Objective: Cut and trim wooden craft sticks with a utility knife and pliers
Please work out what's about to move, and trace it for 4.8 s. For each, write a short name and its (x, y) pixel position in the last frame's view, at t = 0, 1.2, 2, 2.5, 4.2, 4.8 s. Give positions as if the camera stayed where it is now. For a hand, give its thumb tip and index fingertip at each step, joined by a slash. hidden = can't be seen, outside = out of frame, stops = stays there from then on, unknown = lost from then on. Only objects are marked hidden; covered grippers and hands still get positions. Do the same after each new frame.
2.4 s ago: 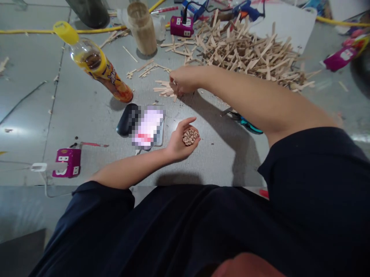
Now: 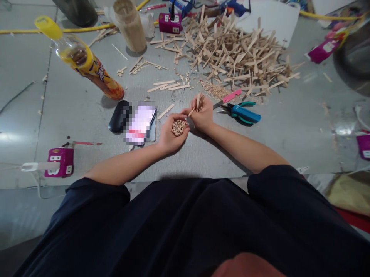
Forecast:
large bundle of wooden craft sticks: (179, 127) (180, 127) (182, 130) (186, 139) (189, 156) (189, 155)
small bunch of wooden craft sticks: (198, 104) (198, 116) hidden hidden hidden hidden
a few wooden craft sticks: (168, 86) (168, 86) (168, 86) (168, 86) (160, 86) (159, 87)
left hand: (188, 129)/(184, 118) (188, 129)/(182, 115) (196, 135)/(186, 114) (188, 141)/(195, 127) (194, 154)/(201, 150) (195, 154)/(201, 149)
right hand: (183, 106)/(188, 107) (188, 109)/(184, 121) (194, 124)/(181, 128) (163, 117)/(164, 117) (161, 90)/(169, 83) (157, 87)/(171, 91)

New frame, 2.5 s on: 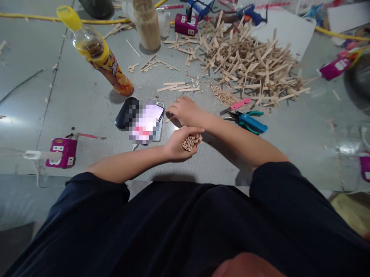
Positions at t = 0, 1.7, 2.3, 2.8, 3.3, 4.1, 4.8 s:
large bundle of wooden craft sticks: (191, 142) (194, 159) (193, 158) (194, 156) (190, 141) (189, 138) (190, 135)
a few wooden craft sticks: (176, 87) (170, 85) (168, 87) (169, 84) (199, 109) (197, 135) hidden
left hand: (193, 144)/(203, 131) (198, 158)/(207, 155) (199, 158)/(207, 153) (199, 156)/(207, 152) (195, 142)/(200, 132) (198, 141)/(196, 130) (199, 140)/(198, 125)
right hand: (170, 117)/(170, 117) (170, 90)/(179, 83) (166, 86)/(179, 91) (166, 83)/(179, 87) (199, 108)/(198, 117) (194, 139)/(194, 140) (193, 146)/(190, 119)

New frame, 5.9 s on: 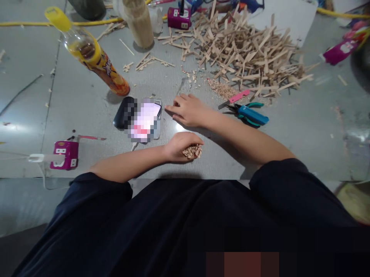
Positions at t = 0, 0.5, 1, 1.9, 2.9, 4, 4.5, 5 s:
large bundle of wooden craft sticks: (193, 151) (193, 150) (193, 148) (191, 144) (201, 119) (177, 101) stops
left hand: (198, 153)/(203, 145) (197, 151)/(203, 144) (196, 150)/(203, 142) (196, 147)/(201, 137) (219, 130)/(210, 108) (193, 89)/(172, 71) (193, 84)/(170, 72) unknown

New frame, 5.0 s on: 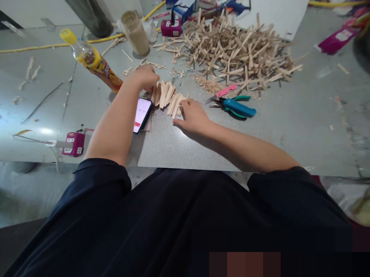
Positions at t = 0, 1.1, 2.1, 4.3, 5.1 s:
large bundle of wooden craft sticks: (167, 97) (165, 94) (174, 89) (168, 94) (168, 94)
right hand: (173, 121)/(178, 106) (166, 121)/(167, 87) (153, 113)/(152, 105) (178, 93)/(180, 91) (181, 94)/(184, 91)

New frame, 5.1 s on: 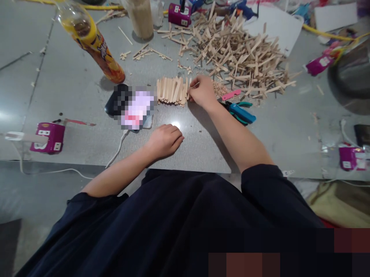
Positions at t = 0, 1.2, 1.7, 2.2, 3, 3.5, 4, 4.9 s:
blue utility knife: (241, 113) (246, 97) (222, 146) (263, 133) (204, 120) (213, 121) (217, 136) (210, 138)
single wooden craft stick: (188, 89) (192, 125) (188, 126) (190, 132) (189, 130) (190, 130) (189, 128) (188, 128)
left hand: (182, 137)/(179, 139) (177, 132)/(182, 133) (173, 131)/(178, 134) (179, 130)/(180, 130) (184, 151)/(191, 135) (184, 152)/(193, 137) stops
right hand: (186, 92)/(190, 89) (244, 97)/(239, 99) (219, 128)/(220, 146) (259, 122)/(246, 134) (196, 125)/(198, 118) (209, 123)/(208, 108) (198, 136)/(202, 122) (194, 133)/(193, 130)

